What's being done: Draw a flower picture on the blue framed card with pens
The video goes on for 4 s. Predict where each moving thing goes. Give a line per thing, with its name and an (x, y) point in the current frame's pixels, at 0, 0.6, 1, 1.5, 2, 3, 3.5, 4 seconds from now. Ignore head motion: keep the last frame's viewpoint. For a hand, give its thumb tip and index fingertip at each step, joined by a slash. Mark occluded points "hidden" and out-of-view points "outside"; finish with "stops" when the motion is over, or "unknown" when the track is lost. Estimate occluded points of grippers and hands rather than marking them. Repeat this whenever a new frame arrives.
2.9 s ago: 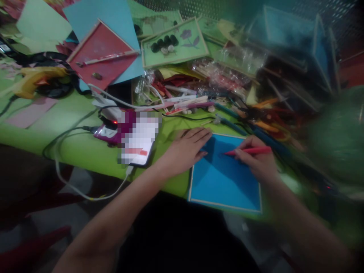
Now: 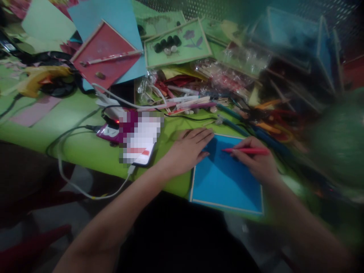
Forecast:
red pen: (246, 151) (247, 150) (249, 151) (251, 152) (253, 152) (253, 153) (255, 154) (256, 155)
right hand: (232, 149)/(236, 150) (232, 147)/(237, 150) (235, 148)/(239, 151) (237, 148)/(243, 152) (238, 150)/(242, 153) (239, 151)/(243, 154) (240, 151)/(245, 156) (241, 153)/(246, 157)

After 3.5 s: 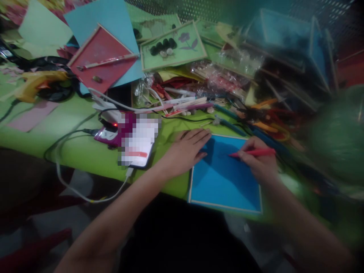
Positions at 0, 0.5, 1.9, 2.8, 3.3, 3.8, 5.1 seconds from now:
red pen: (253, 153) (253, 155) (250, 156) (240, 143) (255, 128) (259, 127) hidden
blue pen: (232, 127) (232, 127) (232, 127) (232, 127) (232, 127) (232, 127) (233, 112)
left hand: (204, 151)/(211, 136) (205, 151)/(211, 136) (205, 151)/(212, 135) (195, 136)/(200, 124) (200, 136)/(207, 124) (215, 119)/(218, 113) (212, 122)/(215, 125)
right hand: (238, 151)/(243, 156) (238, 152)/(244, 157) (234, 156)/(240, 160) (246, 148)/(237, 142) (266, 133)/(266, 131) (266, 133)/(267, 129) (228, 115)/(222, 109)

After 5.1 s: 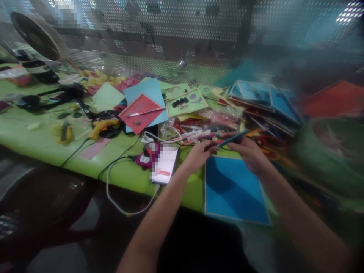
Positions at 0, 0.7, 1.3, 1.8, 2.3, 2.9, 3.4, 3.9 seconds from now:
blue pen: (230, 140) (268, 155) (256, 163) (235, 170) (234, 170) (235, 173) (234, 177) hidden
left hand: (217, 147)/(219, 149) (215, 157)/(213, 163) (210, 169)/(209, 171) (218, 172)/(217, 172) (222, 174)/(221, 172) (223, 176)/(222, 175) (226, 180)/(225, 179) (220, 174)/(219, 163)
right hand: (226, 142)/(222, 138) (272, 146)/(269, 154) (250, 160)/(250, 161) (248, 166)/(244, 165) (247, 167)/(243, 166) (241, 172)/(236, 171) (250, 178)/(244, 174) unknown

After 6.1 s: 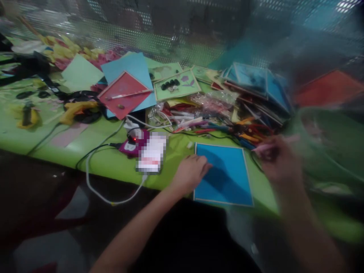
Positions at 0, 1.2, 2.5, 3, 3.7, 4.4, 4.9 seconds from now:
light pink pen: (276, 144) (235, 156) (231, 155) (232, 155) (233, 155) (237, 156) (237, 157)
left hand: (211, 164)/(203, 168) (206, 175)/(201, 179) stops
right hand: (263, 138)/(256, 149) (225, 154)/(230, 157) (222, 154)/(226, 156) (223, 153)/(227, 156) (226, 153)/(229, 156) (227, 154)/(231, 158) (227, 155)/(231, 159)

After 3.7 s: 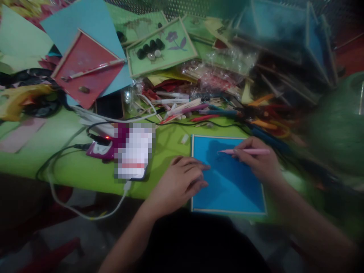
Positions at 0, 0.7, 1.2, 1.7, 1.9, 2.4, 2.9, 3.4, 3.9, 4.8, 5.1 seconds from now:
light pink pen: (244, 152) (249, 153) (249, 154) (249, 154) (249, 154) (252, 155) (253, 156) (251, 157) (249, 158) (249, 160) (248, 161)
right hand: (234, 149)/(238, 152) (235, 150)/(240, 155) (235, 152)/(240, 156) (236, 151)/(240, 156) (236, 151)/(242, 156) (237, 151)/(243, 157) (238, 152)/(245, 159) (236, 154)/(242, 160) (234, 154)/(239, 160) (235, 158)/(241, 162) (233, 160)/(241, 164)

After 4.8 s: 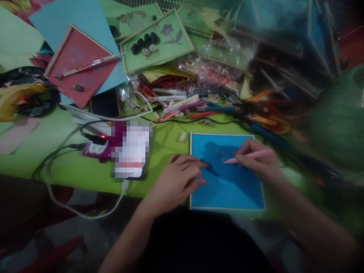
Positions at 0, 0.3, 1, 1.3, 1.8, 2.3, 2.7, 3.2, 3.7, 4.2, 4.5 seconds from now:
light pink pen: (248, 157) (247, 158) (244, 158) (243, 157) (243, 157) (240, 158) (237, 159) (236, 157) (239, 155) (238, 155) (236, 154)
right hand: (234, 155)/(239, 159) (232, 157)/(239, 161) (228, 156)/(235, 160) (228, 155)/(234, 159) (229, 156)/(234, 159) (226, 158)/(232, 161) (224, 160)/(228, 161) (223, 157)/(226, 158) (226, 154)/(231, 157) (225, 154)/(229, 156) (223, 154)/(226, 155)

